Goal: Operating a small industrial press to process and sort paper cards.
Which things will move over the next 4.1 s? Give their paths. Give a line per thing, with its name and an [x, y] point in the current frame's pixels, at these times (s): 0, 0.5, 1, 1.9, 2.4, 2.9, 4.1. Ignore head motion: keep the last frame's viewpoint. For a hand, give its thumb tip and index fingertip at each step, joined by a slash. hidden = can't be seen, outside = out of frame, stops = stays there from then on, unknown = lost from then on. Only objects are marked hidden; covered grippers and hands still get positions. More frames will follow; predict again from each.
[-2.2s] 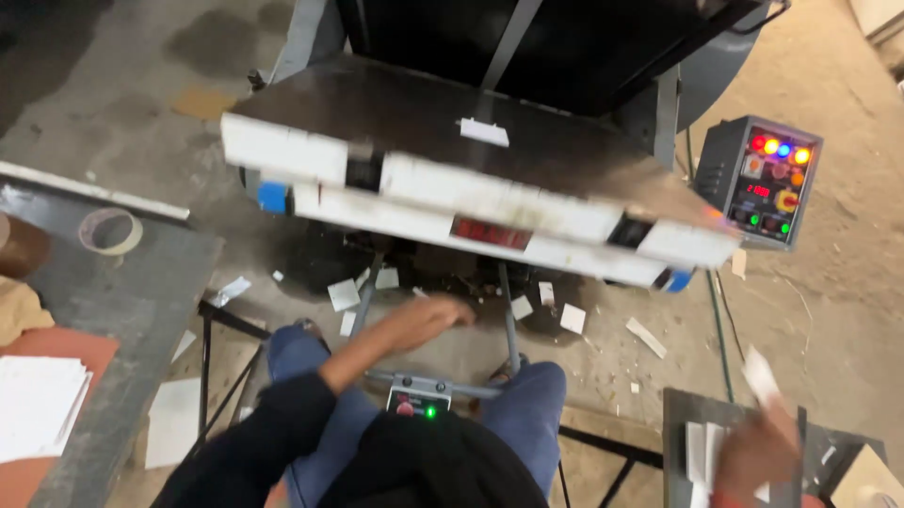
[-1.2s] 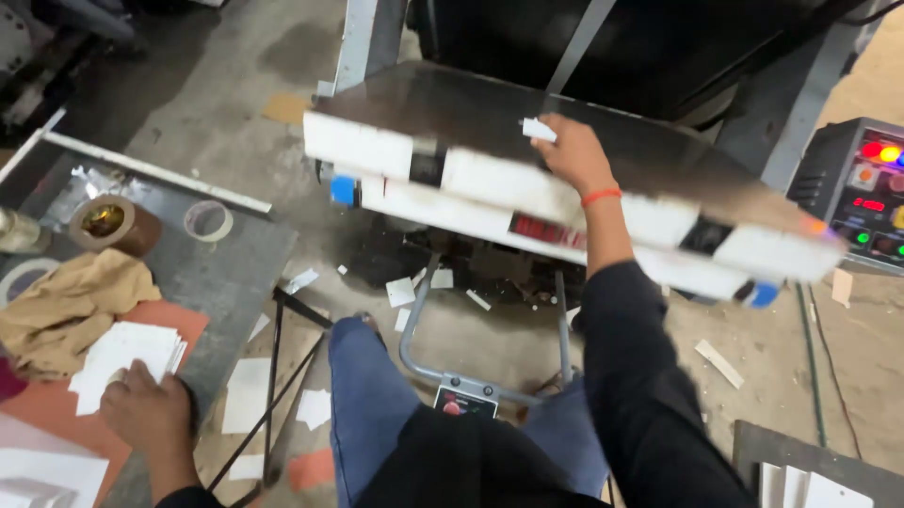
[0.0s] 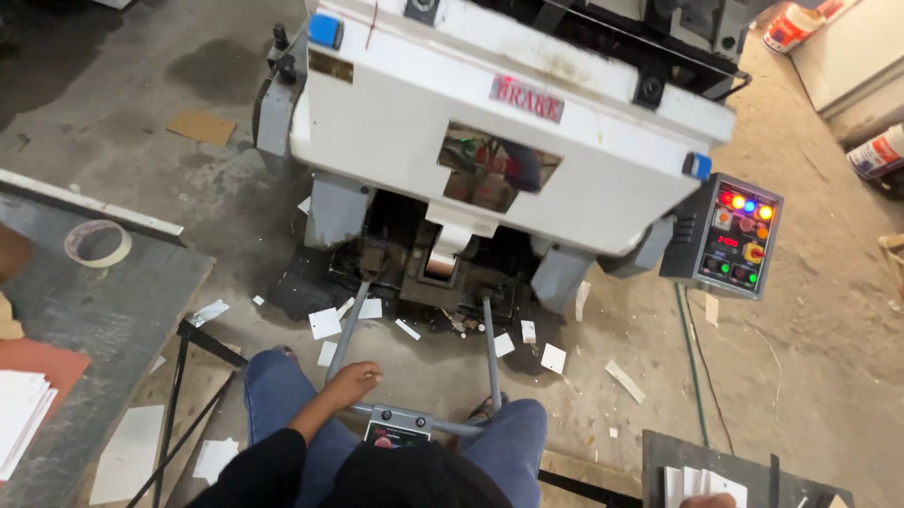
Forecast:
white paper card: hidden [486, 219] [254, 339] [36, 414] [36, 414] [36, 414] hidden
white paper card: hidden [629, 314] [462, 253] hidden hidden [495, 164] [18, 378]
left hand: [383, 378]/[383, 376] [516, 257]/[512, 245] [255, 375]/[259, 356] [361, 394]/[355, 386] [387, 386]/[384, 386] [454, 329]/[452, 333] [114, 362]/[95, 357]

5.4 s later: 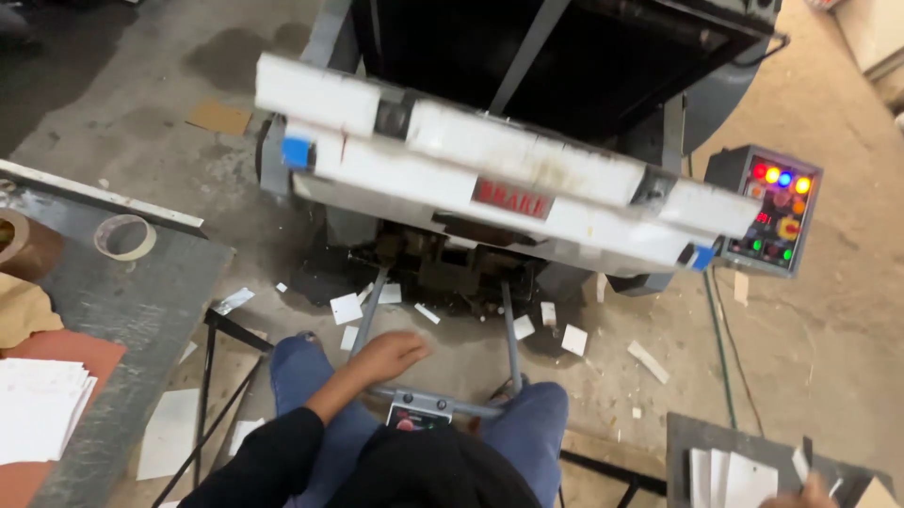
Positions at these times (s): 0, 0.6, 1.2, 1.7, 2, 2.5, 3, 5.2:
white paper card: hidden [423, 319] [25, 388] hidden hidden hidden [26, 402] hidden
white paper card: hidden [452, 257] hidden hidden hidden hidden [467, 252] [36, 400]
white paper card: [750, 483] [750, 483] [750, 483] [750, 483] [787, 494] [786, 494] [491, 265] [510, 142]
white paper card: hidden hidden hidden hidden hidden hidden [750, 481] [798, 437]
left hand: [425, 351]/[422, 350] [416, 376]/[427, 333] [135, 394]/[118, 387] [663, 285]/[703, 306] [639, 376]/[645, 378] [399, 366]/[399, 365] [480, 319]/[477, 272] [587, 383]/[599, 369]

